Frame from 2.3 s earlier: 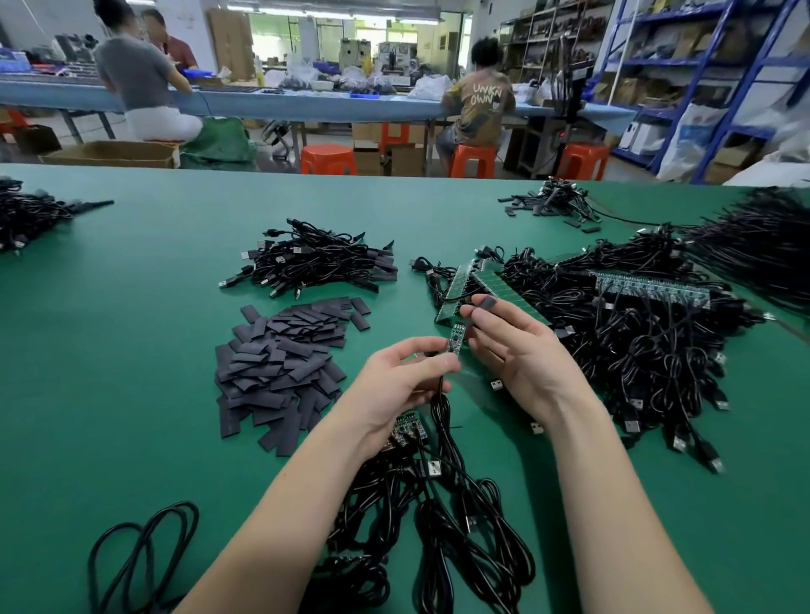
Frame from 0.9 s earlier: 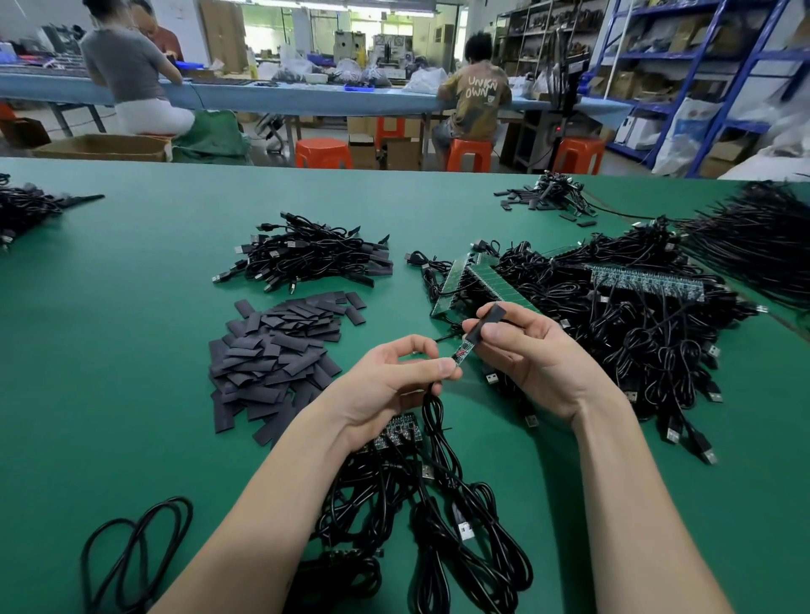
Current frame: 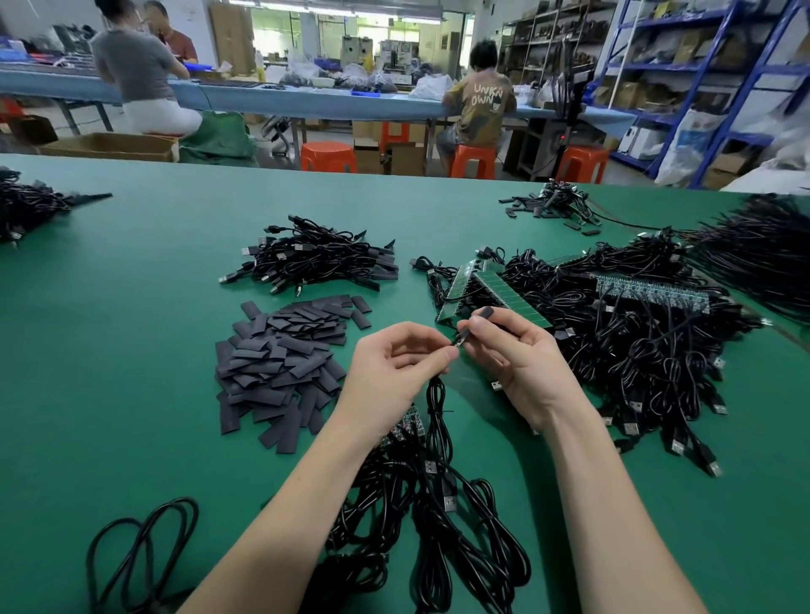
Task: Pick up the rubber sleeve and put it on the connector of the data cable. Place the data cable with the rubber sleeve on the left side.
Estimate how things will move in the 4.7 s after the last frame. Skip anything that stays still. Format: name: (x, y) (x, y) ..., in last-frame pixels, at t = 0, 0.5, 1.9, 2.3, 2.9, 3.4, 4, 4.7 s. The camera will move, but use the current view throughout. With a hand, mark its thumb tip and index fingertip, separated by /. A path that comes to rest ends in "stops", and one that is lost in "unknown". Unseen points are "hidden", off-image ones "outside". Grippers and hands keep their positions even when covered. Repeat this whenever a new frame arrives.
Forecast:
black USB data cable: (435, 399) (429, 400) (431, 391) (430, 389) (451, 352) (399, 311) hidden hidden
dark rubber sleeve: (480, 319) (471, 322) (452, 317) (449, 315) (497, 284) (410, 261) hidden hidden
left hand: (455, 354)/(449, 346) (455, 358)/(449, 349) (446, 348)/(437, 343) (444, 344)/(435, 341) (465, 359)/(450, 352) (401, 314)/(383, 305) (329, 249)/(313, 229) (415, 284)/(404, 294)
right hand: (473, 325)/(471, 317) (466, 332)/(465, 322) (445, 327)/(448, 298) (445, 317)/(448, 296) (502, 282)/(506, 265) (410, 333)/(408, 339) (403, 343)/(396, 359) (401, 348)/(396, 366)

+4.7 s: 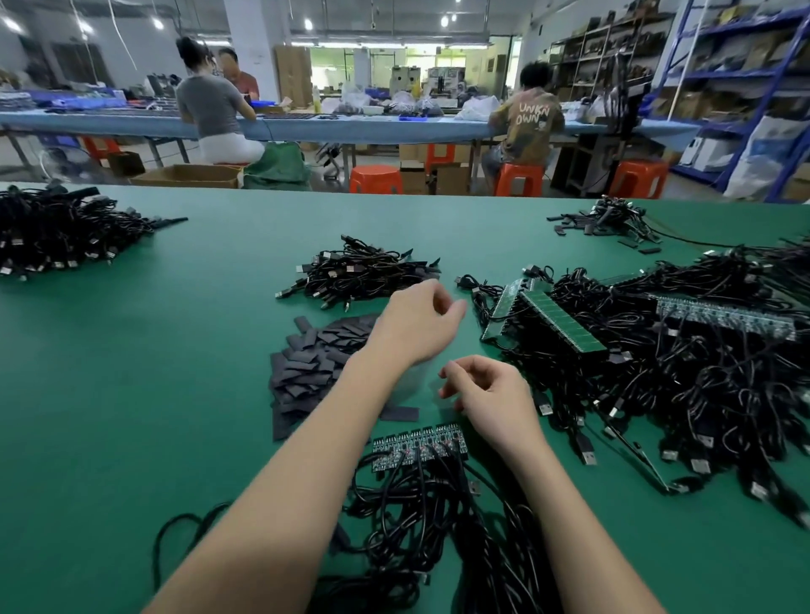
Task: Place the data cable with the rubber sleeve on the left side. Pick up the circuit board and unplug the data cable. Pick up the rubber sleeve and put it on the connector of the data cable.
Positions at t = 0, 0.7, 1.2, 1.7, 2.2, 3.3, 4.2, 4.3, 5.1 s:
circuit board strip with attached cables: (419, 447) (439, 436) (453, 407) (454, 399) (445, 445) (430, 466) hidden hidden (463, 458)
black USB data cable: hidden (522, 536) (516, 519) (496, 516) (514, 473) (490, 446) (459, 434) (455, 448) (452, 451)
left hand: (461, 302)/(449, 313) (447, 340)/(434, 392) (451, 323)/(428, 389) (453, 315)/(435, 383) (496, 357)/(495, 393) (485, 481)/(502, 457) (466, 362)/(475, 372) (473, 367)/(481, 379) (471, 366)/(480, 378)
right hand: (446, 366)/(440, 384) (449, 423)/(453, 419) (451, 402)/(451, 400) (454, 395)/(449, 390) (495, 340)/(503, 334) (507, 305)/(507, 300) (452, 305)/(451, 312) (418, 315)/(412, 320) (461, 301)/(464, 304)

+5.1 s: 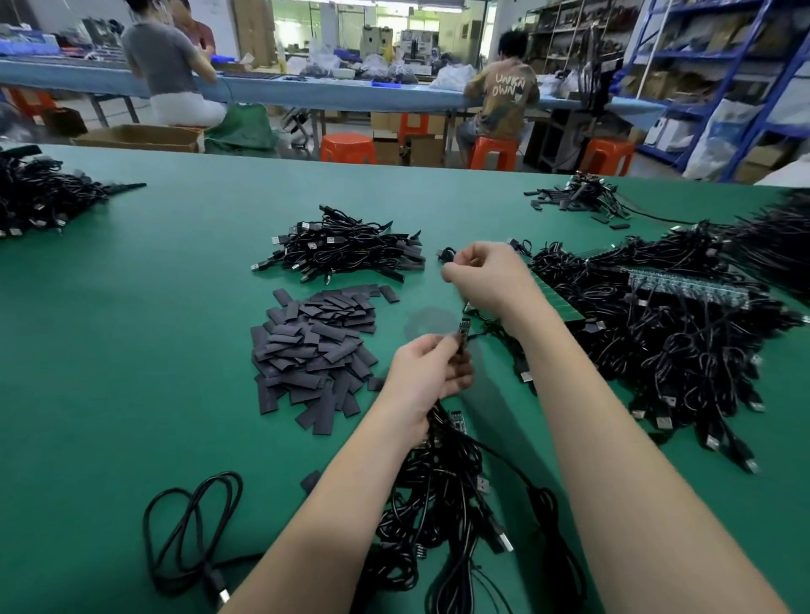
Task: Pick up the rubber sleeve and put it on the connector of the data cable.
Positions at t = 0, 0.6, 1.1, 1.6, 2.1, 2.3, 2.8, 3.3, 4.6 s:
dark rubber sleeve: (451, 265) (477, 298) (478, 294) (479, 300) (490, 299) (494, 298) (499, 293) (482, 300) (478, 314)
left hand: (457, 336)/(466, 347) (457, 329)/(475, 339) (459, 327)/(478, 338) (466, 327)/(485, 339) (469, 328)/(488, 338) (469, 329)/(489, 338) (470, 326)/(487, 333) (462, 326)/(478, 336) (479, 335)/(473, 336)
right hand: (447, 272)/(451, 275) (474, 291)/(478, 290) (480, 286)/(485, 281) (478, 293)/(478, 290) (487, 292)/(485, 292) (494, 293)/(486, 291) (496, 292)/(487, 290) (476, 308)/(474, 300) (479, 310)/(472, 311)

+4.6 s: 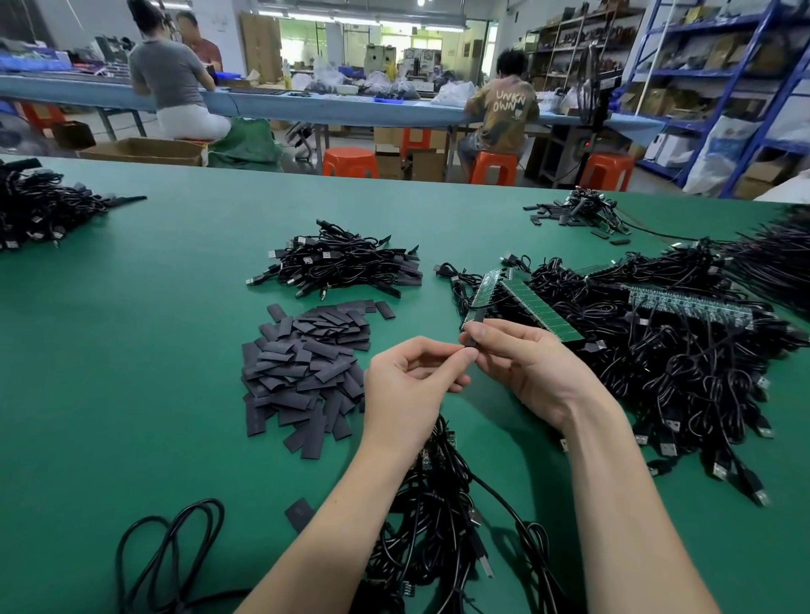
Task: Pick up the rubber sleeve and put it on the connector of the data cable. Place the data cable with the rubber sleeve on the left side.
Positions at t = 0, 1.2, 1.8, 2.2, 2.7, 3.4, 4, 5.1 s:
circuit board strip with attached cables: (446, 452) (446, 452) (446, 452) (446, 452) (446, 452) (446, 452) (446, 452) (422, 453)
black USB data cable: (439, 433) (443, 423) (443, 419) (444, 421) (476, 408) (416, 314) hidden hidden
dark rubber sleeve: (472, 334) (469, 325) (466, 326) (464, 327) (502, 300) (457, 216) hidden hidden
left hand: (473, 355)/(468, 357) (467, 355)/(458, 351) (467, 351)/(459, 351) (465, 352)/(459, 350) (484, 360)/(486, 363) (433, 279)/(421, 275) (382, 269)/(365, 242) (449, 329)/(460, 354)
right hand: (473, 330)/(466, 330) (466, 320)/(468, 298) (465, 318)/(467, 300) (462, 319)/(465, 302) (507, 285)/(522, 267) (471, 317)/(430, 350) (459, 320)/(428, 352) (433, 438)/(440, 431)

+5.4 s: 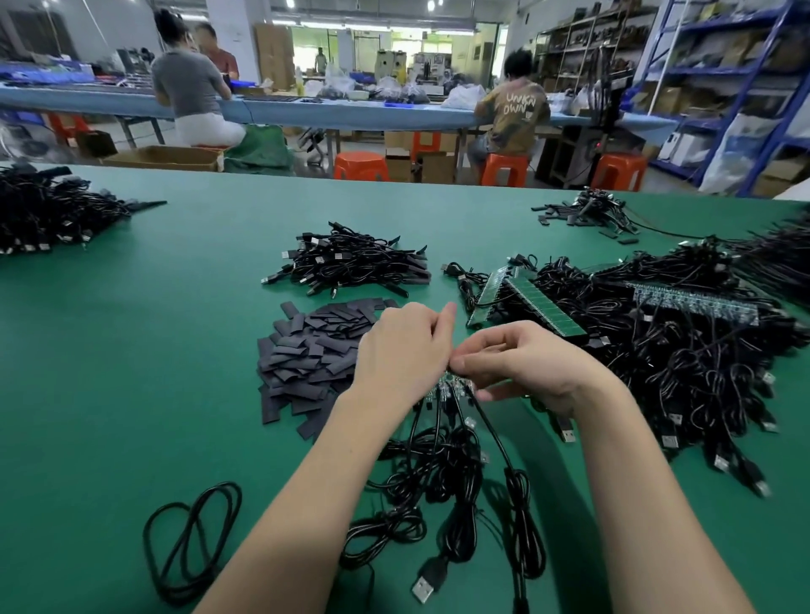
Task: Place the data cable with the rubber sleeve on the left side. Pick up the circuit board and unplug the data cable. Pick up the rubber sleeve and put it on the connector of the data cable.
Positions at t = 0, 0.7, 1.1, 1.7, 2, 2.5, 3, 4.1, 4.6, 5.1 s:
circuit board strip with attached cables: (443, 386) (441, 360) (445, 363) (445, 391) (448, 441) stops
black USB data cable: (521, 513) (496, 485) (503, 485) (510, 443) (509, 435) (497, 423) (487, 418) hidden (487, 437) (494, 447)
dark rubber sleeve: hidden hidden hidden hidden hidden hidden hidden (390, 325) (461, 284) (478, 293)
left hand: (452, 298)/(435, 351) (442, 279)/(426, 345) (447, 279)/(418, 346) (471, 326)/(446, 374) (503, 392)/(478, 437) (469, 339)/(471, 351) (471, 342)/(470, 342) (458, 369)/(471, 347) (457, 346)/(467, 356) (460, 339)/(470, 357)
right hand: (448, 370)/(448, 368) (440, 357)/(453, 357) (438, 357)/(461, 356) (528, 317)/(505, 309) (481, 305)/(482, 299) (481, 296)/(476, 302) (455, 313)/(447, 312) (405, 319)/(397, 310) (452, 289)/(460, 293) (476, 291)/(488, 293)

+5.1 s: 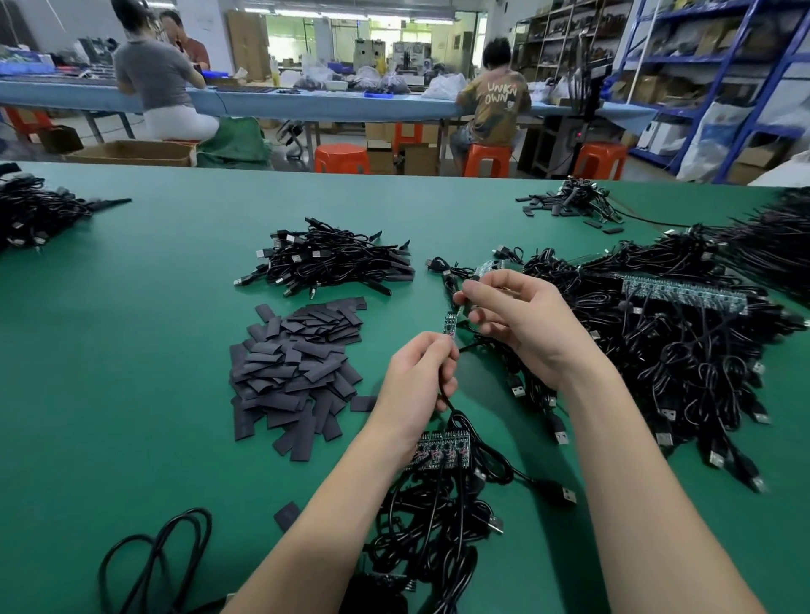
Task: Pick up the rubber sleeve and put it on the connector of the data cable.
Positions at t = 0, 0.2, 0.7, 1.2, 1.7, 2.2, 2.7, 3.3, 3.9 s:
dark rubber sleeve: (464, 291) (468, 295) (465, 297) (470, 295) (469, 300) (471, 300) (475, 300) (469, 303) (471, 310)
right hand: (463, 289)/(475, 290) (465, 287)/(465, 285) (464, 286)/(463, 286) (466, 288)/(467, 289) (466, 291)/(463, 293) (473, 290)/(464, 289) (472, 298)/(466, 292) (465, 308)/(461, 300) (466, 310)/(460, 306)

